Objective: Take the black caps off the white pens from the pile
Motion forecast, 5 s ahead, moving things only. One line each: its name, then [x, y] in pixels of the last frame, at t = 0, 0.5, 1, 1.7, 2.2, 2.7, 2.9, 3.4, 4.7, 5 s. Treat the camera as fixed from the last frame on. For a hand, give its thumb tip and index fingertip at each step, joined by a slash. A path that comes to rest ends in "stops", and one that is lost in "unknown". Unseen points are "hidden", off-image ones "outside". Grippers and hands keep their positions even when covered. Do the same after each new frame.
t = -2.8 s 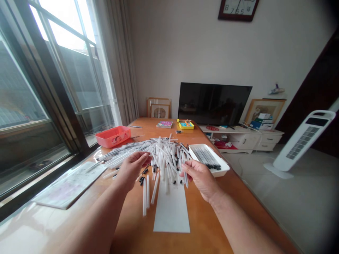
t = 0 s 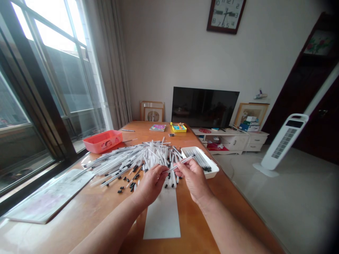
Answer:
translucent white pen: [181, 164] [178, 166] [177, 168] [173, 167] [189, 155] [193, 157] [192, 157] hidden hidden hidden
left hand: [167, 174]/[170, 173] [166, 174]/[168, 173] [165, 174]/[168, 175] [161, 172]/[163, 173] [151, 166]/[151, 156] [142, 161]/[142, 156] [142, 161]/[141, 157] [141, 160]/[141, 158] [130, 179]/[132, 178] [130, 180]/[131, 179]
right hand: [180, 162]/[180, 164] [180, 163]/[180, 166] [179, 165]/[178, 166] [176, 165]/[175, 167] [197, 155]/[198, 155] [199, 160]/[198, 161] [197, 160]/[197, 161] [194, 163]/[194, 163] [168, 181]/[167, 182] [171, 178]/[169, 179]

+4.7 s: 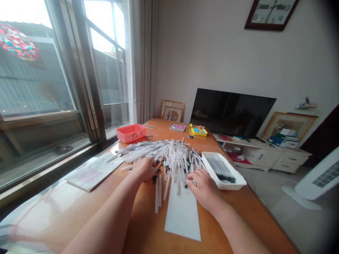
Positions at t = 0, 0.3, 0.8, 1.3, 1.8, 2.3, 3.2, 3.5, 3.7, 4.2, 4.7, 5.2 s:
translucent white pen: hidden hidden hidden [196, 167] [194, 169] [192, 172] [191, 175] [188, 174] [184, 175] [189, 173] stops
thin black ink refill: hidden hidden hidden [169, 162] [170, 165] [169, 167] [170, 168] [174, 170] [180, 173] hidden hidden hidden
left hand: [153, 170]/[154, 169] [153, 171]/[153, 170] [151, 166]/[151, 168] [159, 162]/[161, 165] [161, 165]/[163, 168] [162, 165]/[161, 169] [162, 165]/[162, 169] [165, 166]/[164, 171] [171, 167]/[171, 171] [165, 154]/[163, 151] [160, 169]/[161, 169] [165, 163]/[167, 163]
right hand: [190, 181]/[188, 181] [194, 178]/[192, 178] [195, 177]/[194, 178] [205, 172]/[203, 172] unknown

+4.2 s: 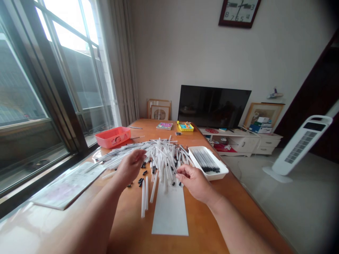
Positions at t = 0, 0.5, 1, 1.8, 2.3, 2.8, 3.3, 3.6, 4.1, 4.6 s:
translucent white pen: [173, 171] [173, 170] [172, 171] [168, 172] [168, 172] [169, 171] [166, 168] stops
small black pen cap: hidden hidden [151, 164] [156, 160] [157, 162] [158, 163] [154, 157] [156, 160] stops
left hand: [147, 156]/[146, 153] [145, 172]/[147, 171] [150, 165]/[151, 164] [156, 160]/[157, 159] [158, 161]/[159, 160] [159, 162]/[159, 161] [152, 155]/[156, 155] [156, 158]/[157, 159] [154, 156]/[157, 156] [153, 155]/[156, 158]
right hand: [178, 176]/[177, 175] [178, 173]/[179, 173] [180, 171]/[179, 172] [176, 181]/[175, 182] [177, 181]/[175, 182] [177, 178]/[177, 180] [174, 174]/[173, 180] [174, 174]/[174, 184] stops

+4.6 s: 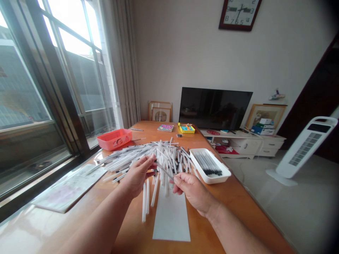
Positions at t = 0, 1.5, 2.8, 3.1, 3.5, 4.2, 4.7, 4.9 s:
translucent white pen: [167, 173] [169, 173] [184, 173] [186, 171] [186, 169] [189, 166] [186, 169] [186, 169]
left hand: [154, 158]/[157, 160] [158, 162]/[160, 160] [147, 162]/[146, 158] [150, 172]/[156, 167] [149, 172]/[152, 171] [170, 174]/[171, 173] [171, 177]/[171, 176] [171, 176]/[172, 176]
right hand: [175, 177]/[175, 189] [174, 179]/[173, 185] [185, 167]/[183, 171] [186, 167]/[184, 171] [187, 166]/[185, 171] [188, 166]/[187, 166] [186, 169]/[184, 170] [184, 170]/[183, 170]

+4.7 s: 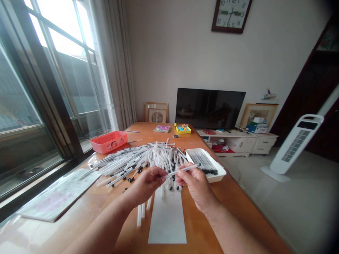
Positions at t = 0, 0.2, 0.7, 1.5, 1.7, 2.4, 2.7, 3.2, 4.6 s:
translucent white pen: [182, 170] [181, 170] [182, 170] [183, 170] [183, 170] [177, 166] [196, 151] [200, 158] hidden
left hand: [166, 178]/[167, 178] [167, 178]/[167, 178] [168, 177]/[168, 178] [167, 176]/[168, 179] [167, 177]/[168, 179] [164, 171]/[165, 171] [157, 163]/[156, 160] [146, 158]/[146, 157] [125, 178]/[127, 175]
right hand: [181, 170]/[179, 171] [179, 171]/[179, 172] [181, 169]/[178, 171] [181, 168]/[178, 171] [181, 169]/[178, 171] [195, 160]/[192, 161] [209, 155]/[209, 155] [205, 164]/[204, 164] [193, 166]/[191, 166]

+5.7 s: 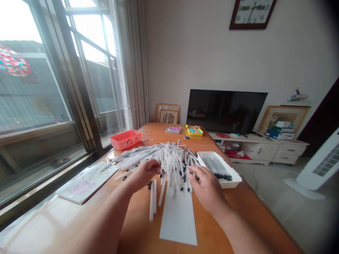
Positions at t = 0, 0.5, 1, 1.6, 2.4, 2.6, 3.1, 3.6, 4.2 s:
translucent white pen: hidden [175, 179] [180, 172] [180, 171] [188, 166] [187, 165] [186, 168] [176, 175] [179, 176]
thin black ink refill: hidden hidden hidden hidden [159, 158] [159, 160] [160, 164] [173, 174] [178, 175]
left hand: [162, 169]/[161, 172] [163, 161]/[165, 168] [146, 173]/[146, 173] [143, 174]/[145, 173] [145, 159]/[145, 159] [145, 159]/[145, 159] [147, 160]/[147, 160] [163, 165]/[163, 163] [167, 168]/[172, 158]
right hand: [192, 175]/[188, 169] [186, 181]/[183, 182] [191, 177]/[189, 177] [191, 177]/[189, 176] [199, 171]/[196, 171] [201, 170]/[198, 171] [198, 173]/[196, 173] [186, 183]/[185, 183] [184, 187]/[183, 186]

